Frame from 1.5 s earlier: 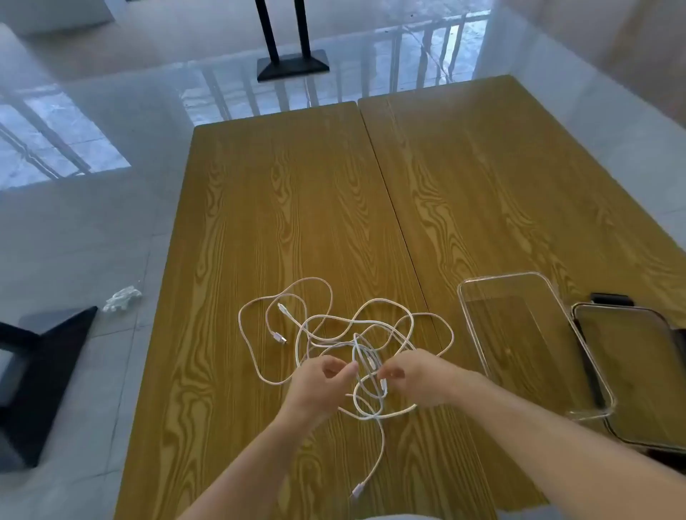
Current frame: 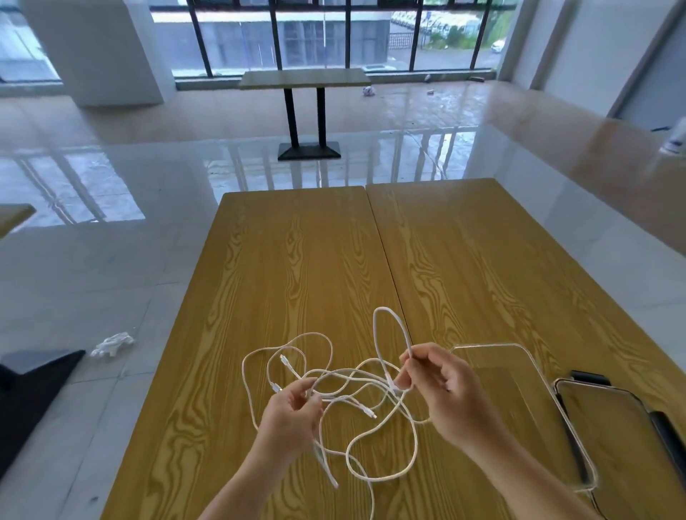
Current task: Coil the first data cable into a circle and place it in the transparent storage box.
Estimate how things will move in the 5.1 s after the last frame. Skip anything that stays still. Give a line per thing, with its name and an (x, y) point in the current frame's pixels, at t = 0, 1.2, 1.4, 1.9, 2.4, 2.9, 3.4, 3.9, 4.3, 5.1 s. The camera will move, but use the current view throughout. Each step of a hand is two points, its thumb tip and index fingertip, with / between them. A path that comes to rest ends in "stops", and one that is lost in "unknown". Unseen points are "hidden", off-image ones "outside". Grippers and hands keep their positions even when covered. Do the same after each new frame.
light grey data cable: (391, 388) (395, 287) (386, 286) (324, 308) (329, 318) (267, 332) (299, 337) (317, 292) (282, 291) (267, 293)
left hand: (318, 398)/(322, 383) (352, 350)/(363, 337) (325, 315)/(331, 333) (287, 259)/(317, 283) (310, 264)/(336, 286) (261, 214)/(285, 238) (250, 228)/(272, 273) (241, 253)/(270, 272) (240, 256)/(267, 273) (239, 238)/(296, 255)
right hand: (408, 364)/(398, 368) (403, 297)/(384, 304) (395, 302)/(375, 307) (329, 326)/(312, 334) (315, 341)/(313, 363) (323, 450)/(310, 458) (351, 333)/(363, 352) (346, 297)/(341, 312) (317, 288)/(283, 286) (287, 307)/(258, 299)

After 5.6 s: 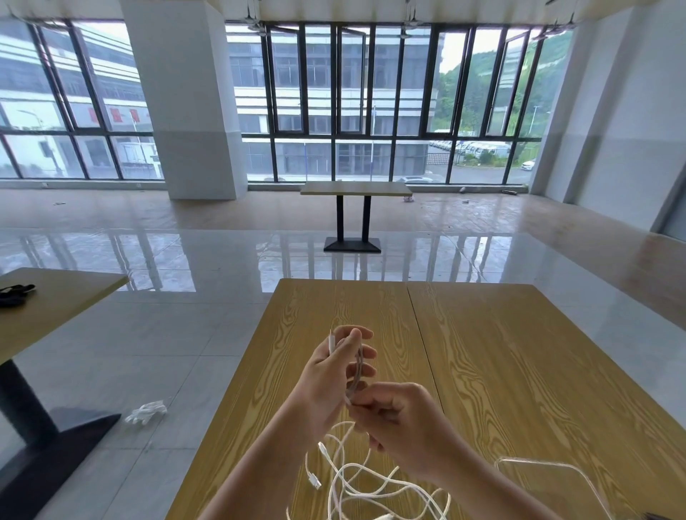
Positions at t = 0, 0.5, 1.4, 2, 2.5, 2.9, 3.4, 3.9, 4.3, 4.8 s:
light grey data cable: (354, 375) (336, 366) (349, 375) (362, 339) (357, 365) (349, 360) (351, 377) (339, 387) (343, 389) (346, 383)
left hand: (356, 332)/(375, 342) (338, 314)/(359, 320) (342, 316)/(361, 329) (343, 328)/(354, 328) (353, 318)/(372, 334) (366, 349)/(370, 350) (345, 346)/(359, 352) (346, 354)/(360, 357) (352, 379)/(367, 374) (356, 372)/(364, 373)
right hand: (351, 409)/(344, 418) (357, 466)/(336, 465) (395, 381)/(396, 400) (389, 343)/(365, 339) (365, 359)/(350, 360) (360, 387)/(344, 379) (363, 407)/(357, 419) (384, 475)/(401, 493) (400, 407)/(405, 423) (393, 386)/(376, 386)

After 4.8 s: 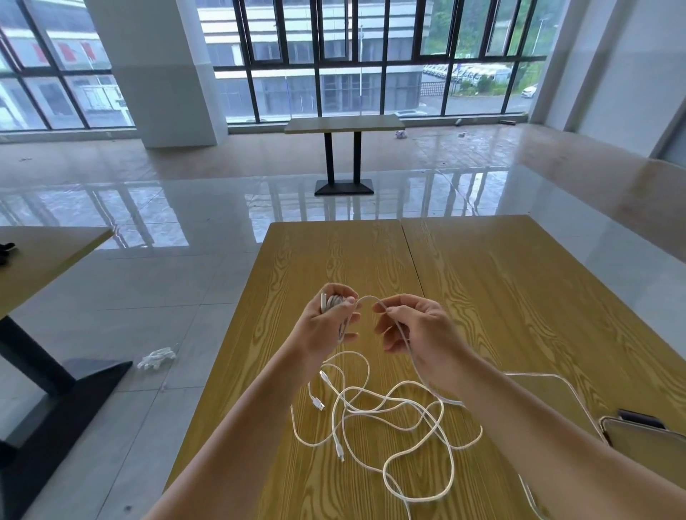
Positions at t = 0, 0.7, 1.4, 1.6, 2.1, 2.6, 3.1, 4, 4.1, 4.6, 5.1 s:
light grey data cable: (341, 311) (343, 312) (314, 311) (321, 312) (351, 319) (353, 323) (354, 326) (366, 341) (369, 343) (375, 354) (392, 374)
left hand: (350, 300)/(359, 301) (354, 292)/(355, 299) (320, 297)/(321, 284) (328, 297)/(331, 284) (357, 310)/(365, 295) (351, 315)/(358, 297) (350, 307)/(351, 300) (364, 318)/(366, 319) (371, 321)/(371, 323) (354, 306)/(373, 328) (359, 314)/(378, 331)
right hand: (389, 311)/(372, 312) (350, 329)/(330, 315) (388, 346)/(388, 355) (397, 347)/(401, 351) (406, 317)/(416, 291) (382, 333)/(380, 311) (370, 340)/(372, 312) (372, 310)/(378, 311) (373, 309)/(380, 310) (380, 346)/(385, 332) (407, 372)/(401, 354)

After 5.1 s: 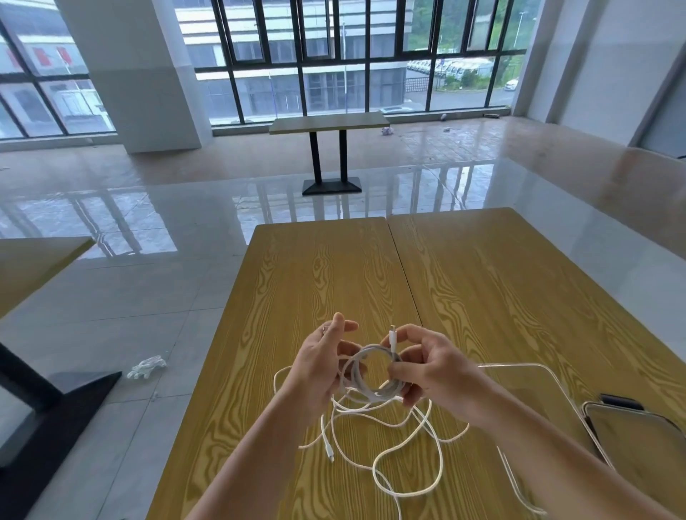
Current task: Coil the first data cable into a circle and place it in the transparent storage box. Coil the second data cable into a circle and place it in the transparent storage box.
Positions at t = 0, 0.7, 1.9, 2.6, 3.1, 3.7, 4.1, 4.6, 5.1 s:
light grey data cable: (373, 373) (417, 391) (541, 426) (525, 414) (520, 414) (517, 408) stops
left hand: (338, 315)/(358, 331) (403, 344)/(411, 357) (544, 420)/(538, 401) (523, 397)/(521, 393) (515, 397)/(512, 391) (506, 395)/(506, 393) (516, 396)/(506, 393) (499, 374)/(507, 378) (381, 386)/(392, 385)
right hand: (387, 370)/(381, 352) (429, 394)/(424, 365) (577, 440)/(568, 428) (552, 435)/(548, 425) (538, 425)/(536, 421) (537, 425)/(531, 416) (556, 413)/(539, 411) (583, 411)/(557, 416) (549, 403)/(519, 403)

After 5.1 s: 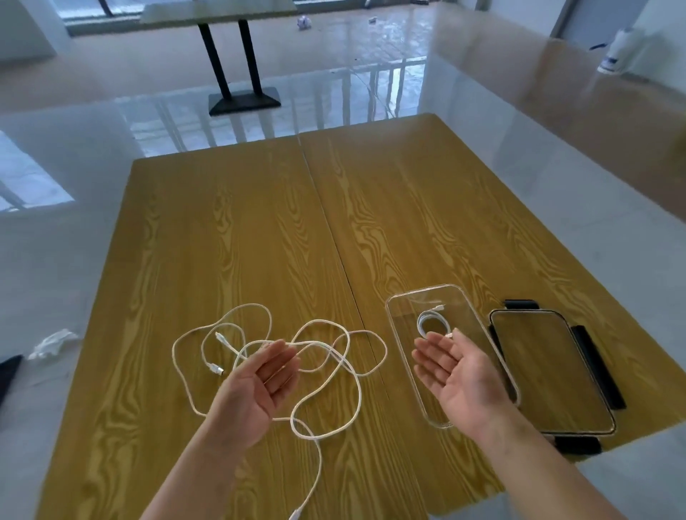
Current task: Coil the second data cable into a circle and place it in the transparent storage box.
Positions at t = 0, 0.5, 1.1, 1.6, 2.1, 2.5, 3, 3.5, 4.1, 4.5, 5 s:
white data cable: (314, 365) (314, 365) (314, 365) (314, 365) (301, 359) (292, 351) (281, 342) (239, 363) (208, 399) (194, 399) (212, 388)
left hand: (274, 350)/(288, 345) (170, 413)/(187, 407) (188, 401)/(198, 398) (223, 377)/(224, 377) (226, 380)/(234, 384) (210, 358)/(215, 359) (203, 338)/(207, 337) (182, 339)/(211, 326) (164, 322)/(189, 302) (128, 318)/(162, 305) (139, 312)/(170, 302)
right hand: (450, 333)/(422, 338) (371, 341)/(349, 353) (312, 350)/(301, 364) (335, 354)/(337, 350) (326, 344)/(326, 340) (298, 331)/(291, 347) (256, 303)/(258, 315) (221, 305)/(202, 322) (178, 382)/(184, 388) (206, 422)/(181, 423) (249, 375)/(253, 396)

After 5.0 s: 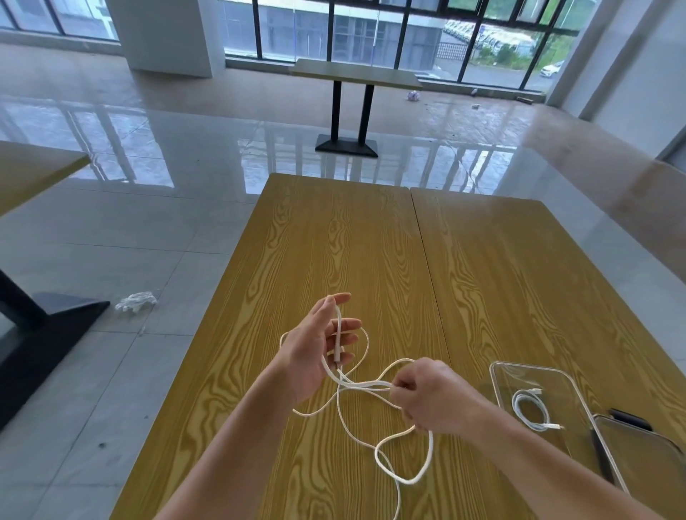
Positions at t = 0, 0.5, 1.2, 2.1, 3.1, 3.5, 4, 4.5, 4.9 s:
white data cable: (364, 386) (368, 367) (360, 366) (325, 361) (363, 360) (358, 367) (358, 373) (355, 359) (313, 325)
left hand: (332, 299)/(356, 299) (345, 309)/(378, 318) (355, 332)/(377, 322) (271, 287)/(295, 288) (349, 313)/(372, 316) (355, 314)/(379, 334) (368, 320)/(381, 341) (341, 305)/(363, 322) (272, 271)/(300, 275)
right hand: (396, 386)/(397, 408) (383, 358)/(363, 341) (369, 360)/(363, 359) (379, 421)/(359, 425) (383, 344)/(360, 336) (362, 343)/(362, 349) (361, 362)/(356, 355) (366, 355)/(357, 356) (387, 407)/(371, 418)

